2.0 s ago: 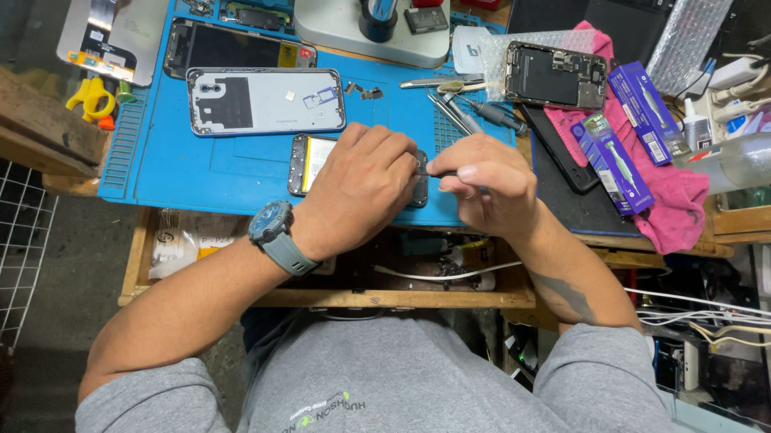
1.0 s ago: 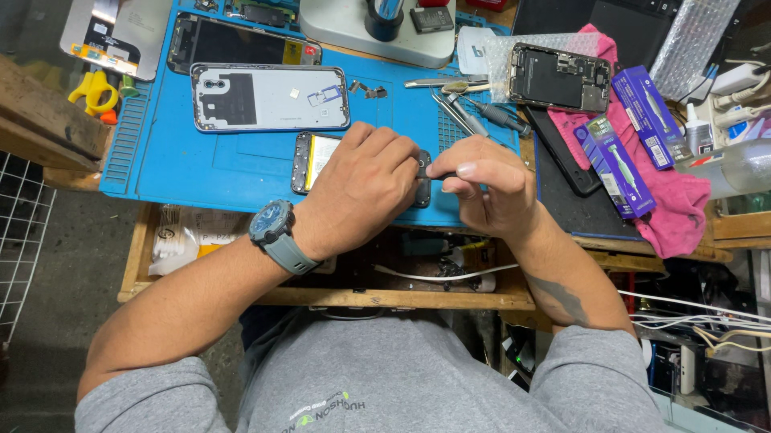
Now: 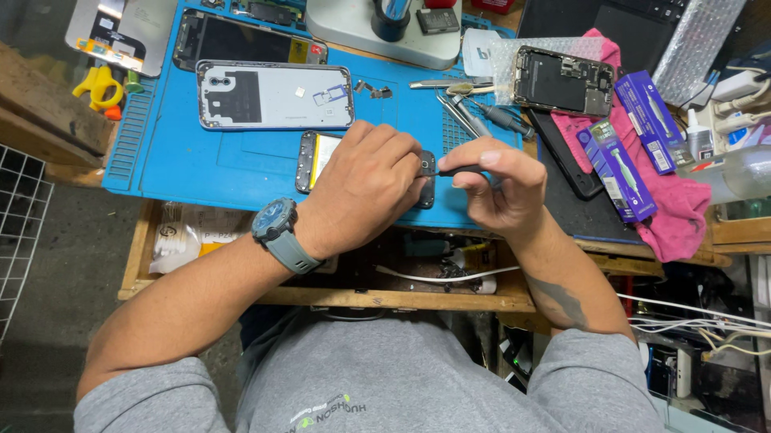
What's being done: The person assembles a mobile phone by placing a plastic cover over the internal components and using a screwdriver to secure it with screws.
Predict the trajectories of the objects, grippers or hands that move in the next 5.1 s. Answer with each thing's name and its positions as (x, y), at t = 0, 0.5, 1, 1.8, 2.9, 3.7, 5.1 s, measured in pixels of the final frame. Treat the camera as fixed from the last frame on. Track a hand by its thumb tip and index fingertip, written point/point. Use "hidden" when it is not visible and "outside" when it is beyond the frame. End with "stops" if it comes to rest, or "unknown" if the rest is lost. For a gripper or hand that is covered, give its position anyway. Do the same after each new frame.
black precision screwdriver with yellow cap: (463, 170) (462, 175) (485, 163) (477, 160) (463, 166) (456, 171) (460, 156)
left hand: (422, 187)/(412, 172) (425, 190)/(416, 176) (429, 187)/(418, 174) (428, 179)/(415, 167) (436, 217)/(425, 174) (436, 225)/(423, 174) (420, 227)/(397, 175)
right hand: (454, 180)/(487, 156) (442, 189)/(479, 161) (472, 180)/(515, 146) (466, 174)/(500, 142) (449, 168)/(475, 150) (430, 179)/(457, 154) (438, 167)/(463, 132)

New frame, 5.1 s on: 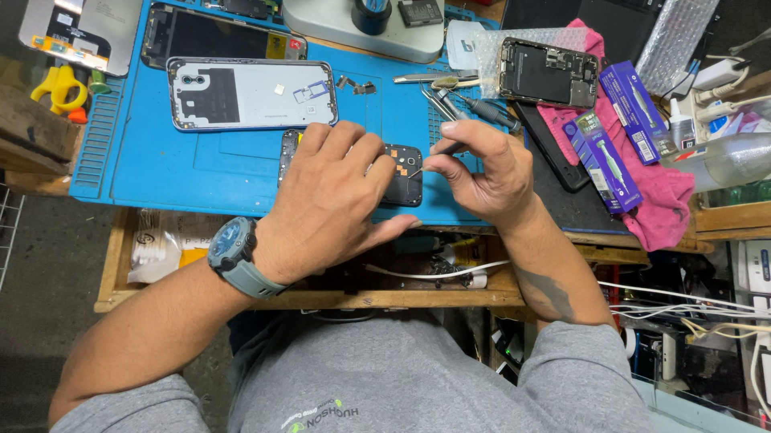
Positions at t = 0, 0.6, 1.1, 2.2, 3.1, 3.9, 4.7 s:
black precision screwdriver with yellow cap: (448, 150) (449, 145) (447, 146) (436, 150) (430, 158) stops
left hand: (409, 224)/(384, 172) (406, 228)/(382, 178) (405, 233)/(389, 179) (355, 134)/(320, 120) (291, 116)/(302, 95) (291, 113)/(302, 94) (296, 76)/(279, 86)
right hand: (426, 162)/(450, 126) (430, 157)/(454, 118) (428, 160)/(452, 120) (420, 155)/(435, 119) (418, 167)/(433, 135) (426, 161)/(424, 118) (421, 164)/(425, 135)

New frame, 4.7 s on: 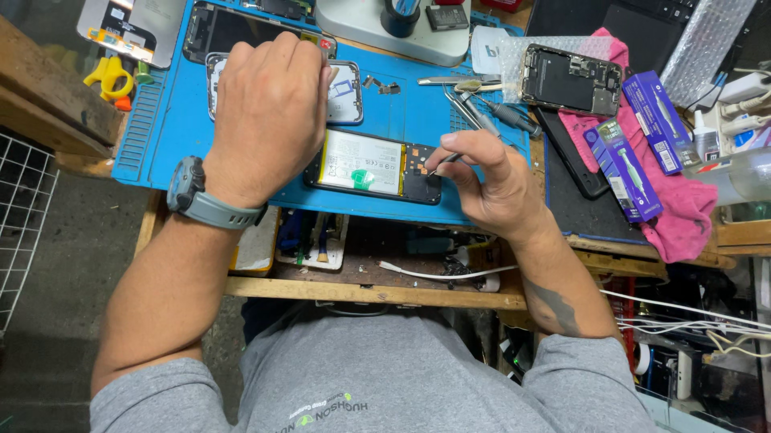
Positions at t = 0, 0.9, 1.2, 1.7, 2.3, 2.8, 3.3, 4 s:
black precision screwdriver with yellow cap: (449, 160) (488, 157) (495, 157) (500, 152) (464, 140) (467, 137) (467, 134) (471, 123)
left hand: (325, 74)/(309, 83) (429, 175)/(415, 160) (433, 176)/(419, 163) (436, 172)/(423, 161) (440, 201)/(435, 141) (442, 208)/(431, 144) (443, 209)/(429, 145) (299, 86)/(295, 68)
right hand: (442, 165)/(448, 137) (480, 167)/(527, 138) (488, 162)/(537, 139) (492, 159)/(538, 128) (455, 142)/(468, 128) (454, 139)/(470, 119) (449, 139)/(471, 107) (451, 130)/(476, 90)

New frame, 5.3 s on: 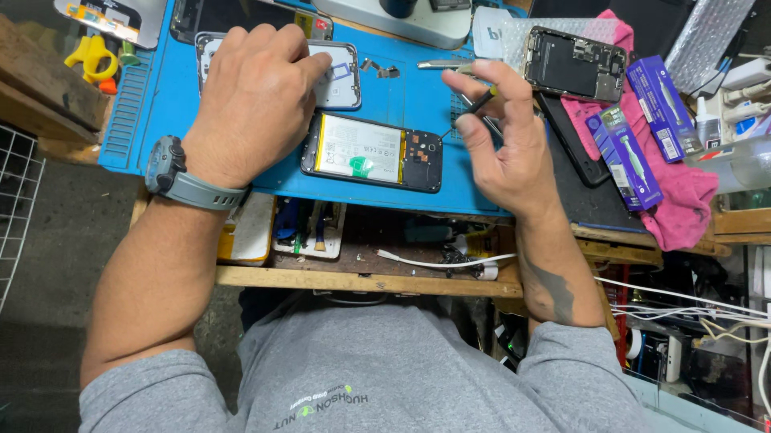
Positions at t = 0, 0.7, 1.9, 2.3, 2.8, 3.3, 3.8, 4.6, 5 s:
black precision screwdriver with yellow cap: (476, 106) (473, 112) (476, 118) (480, 114) (511, 144) (503, 147) (499, 147) (472, 143) (468, 141)
left hand: (303, 79)/(322, 66) (316, 88)/(329, 85) (312, 69)/(306, 73) (347, 84)/(341, 89) (436, 159)/(424, 154) (444, 170)/(421, 162) (444, 170)/(420, 164) (446, 217)/(431, 157) (444, 214)/(427, 157)
right hand: (466, 119)/(485, 77) (466, 118)/(481, 79) (459, 122)/(481, 88) (461, 121)/(489, 79) (502, 156)/(559, 118) (494, 161)/(546, 120) (491, 158)/(536, 120) (459, 142)/(483, 125) (453, 143)/(477, 123)

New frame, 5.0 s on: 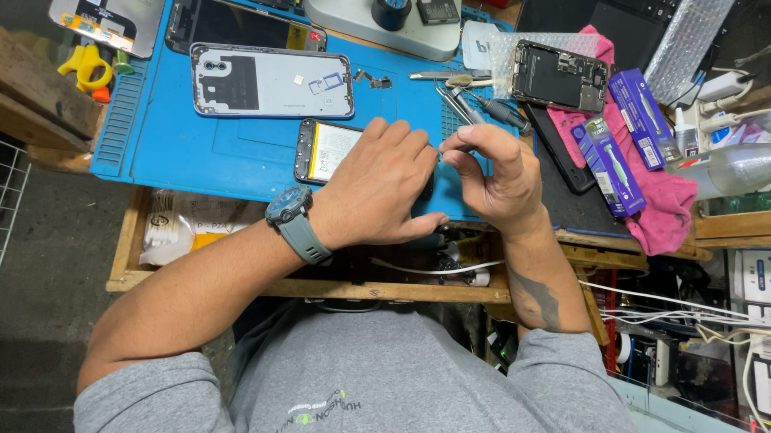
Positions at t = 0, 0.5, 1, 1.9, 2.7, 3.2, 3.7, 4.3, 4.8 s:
black precision screwdriver with yellow cap: (460, 148) (474, 135) (467, 140) (465, 140) (469, 141) (466, 142) (508, 136) (500, 152) (472, 166)
left hand: (438, 219)/(420, 164) (371, 122)/(353, 89) (302, 104)/(296, 98) (310, 110)/(315, 98) (306, 80)/(296, 80) (311, 55)/(290, 69) (416, 156)/(409, 153) (444, 181)/(414, 175) (431, 197)/(414, 183)
right hand: (445, 150)/(468, 131) (444, 141)/(477, 101) (451, 139)/(476, 107) (454, 140)/(468, 108) (451, 150)/(474, 115) (451, 144)/(467, 114) (509, 138)/(554, 99) (497, 162)/(542, 117) (464, 173)/(497, 144)

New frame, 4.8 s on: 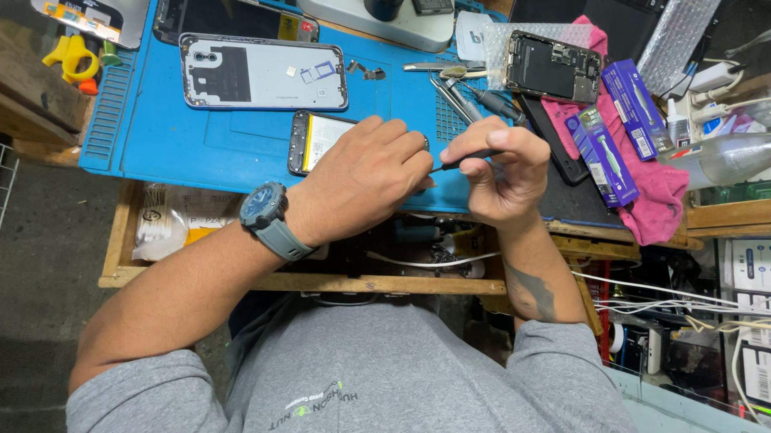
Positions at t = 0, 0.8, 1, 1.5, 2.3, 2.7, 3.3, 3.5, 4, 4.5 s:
black precision screwdriver with yellow cap: (470, 158) (437, 178) (436, 178) (442, 172) (439, 174) (445, 171) (443, 168) (444, 171) (467, 170) (452, 197)
left hand: (429, 189)/(412, 175) (403, 218)/(406, 186) (402, 217)/(405, 188) (403, 215)/(398, 184) (391, 199)/(389, 155) (387, 198)/(411, 173) (387, 193)/(409, 175) (386, 192)/(409, 175) (388, 193)/(409, 168) (391, 189)/(410, 174)
right hand: (463, 165)/(496, 135) (430, 176)/(451, 158) (429, 178)/(448, 161) (426, 197)/(449, 149) (434, 189)/(452, 147) (426, 190)/(451, 155) (435, 178)/(449, 151) (431, 180)/(445, 157) (462, 172)/(456, 160) (447, 199)/(437, 184)

